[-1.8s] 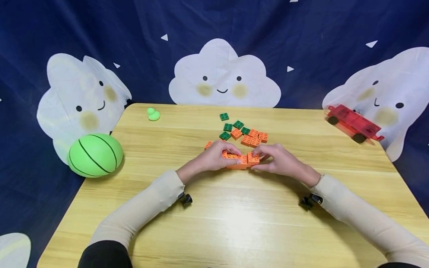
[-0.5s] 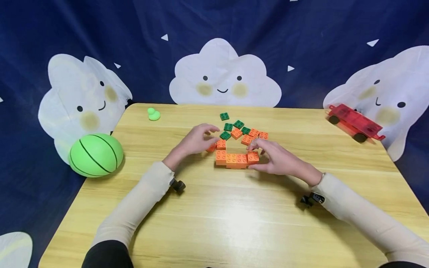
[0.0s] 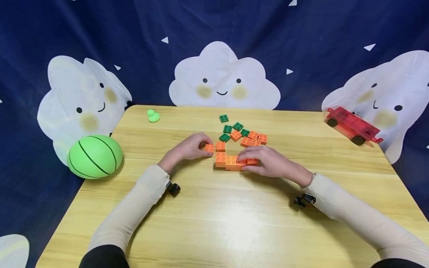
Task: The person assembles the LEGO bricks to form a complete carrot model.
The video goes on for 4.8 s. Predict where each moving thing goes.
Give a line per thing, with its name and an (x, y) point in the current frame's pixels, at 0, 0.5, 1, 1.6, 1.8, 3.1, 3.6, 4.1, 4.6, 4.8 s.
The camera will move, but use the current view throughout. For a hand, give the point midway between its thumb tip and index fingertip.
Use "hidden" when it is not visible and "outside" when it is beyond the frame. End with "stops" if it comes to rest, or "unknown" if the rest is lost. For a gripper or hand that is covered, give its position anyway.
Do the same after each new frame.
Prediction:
orange square brick: (210, 148) (220, 142) (231, 154) stops
left hand: (212, 150) (222, 145) (234, 158) stops
right hand: (239, 167) (241, 168) (241, 168) (241, 169) (241, 169) (242, 169) (241, 168) (241, 169) (249, 146) (259, 137)

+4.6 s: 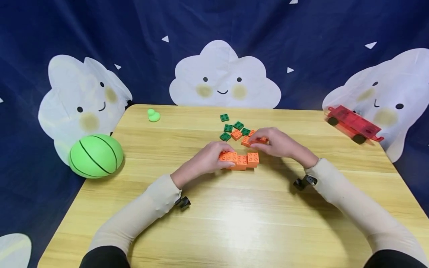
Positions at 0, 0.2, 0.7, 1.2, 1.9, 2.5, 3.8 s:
orange square brick: (263, 139) (263, 136) (263, 137) (263, 137) (262, 135) (247, 147) (241, 156)
right hand: (250, 145) (260, 136) (262, 140) (264, 141) (263, 139) (249, 153) (243, 163)

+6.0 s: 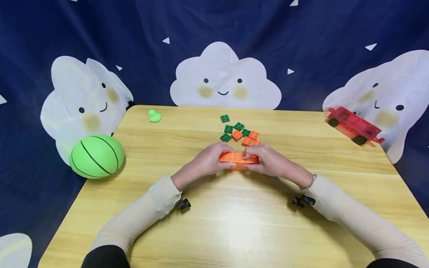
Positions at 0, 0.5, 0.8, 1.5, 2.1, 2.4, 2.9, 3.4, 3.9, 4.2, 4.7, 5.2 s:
orange square brick: hidden (222, 146) (222, 148) (217, 140) (227, 151) stops
left hand: (235, 161) (218, 139) (222, 150) (221, 141) (231, 153) stops

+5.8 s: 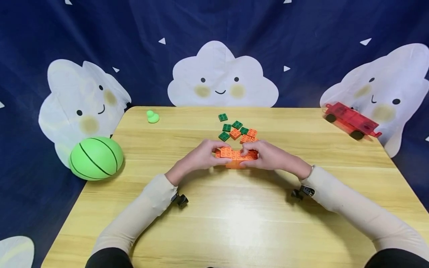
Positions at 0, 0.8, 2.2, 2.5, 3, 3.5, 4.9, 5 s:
orange square brick: (252, 133) (251, 133) (261, 136) (251, 137) (238, 152) stops
right hand: (244, 163) (253, 133) (262, 137) (252, 140) (239, 156) (239, 160) stops

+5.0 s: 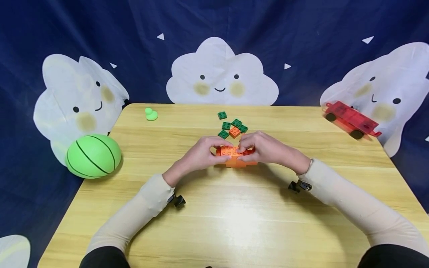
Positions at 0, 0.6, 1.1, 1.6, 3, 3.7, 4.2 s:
orange square brick: (253, 143) (253, 143) (254, 143) (254, 144) (247, 152) stops
right hand: (239, 160) (253, 141) (255, 146) (256, 147) (250, 158) stops

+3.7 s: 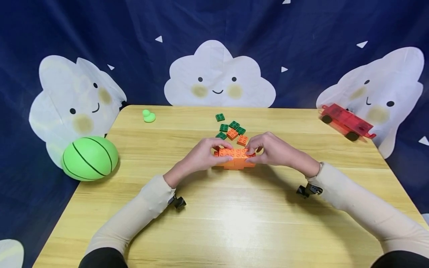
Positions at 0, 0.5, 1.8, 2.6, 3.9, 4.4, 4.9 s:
orange square brick: (232, 134) (232, 134) (231, 133) (226, 148) (229, 150) stops
left hand: (232, 155) (232, 155) (233, 134) (230, 151) stops

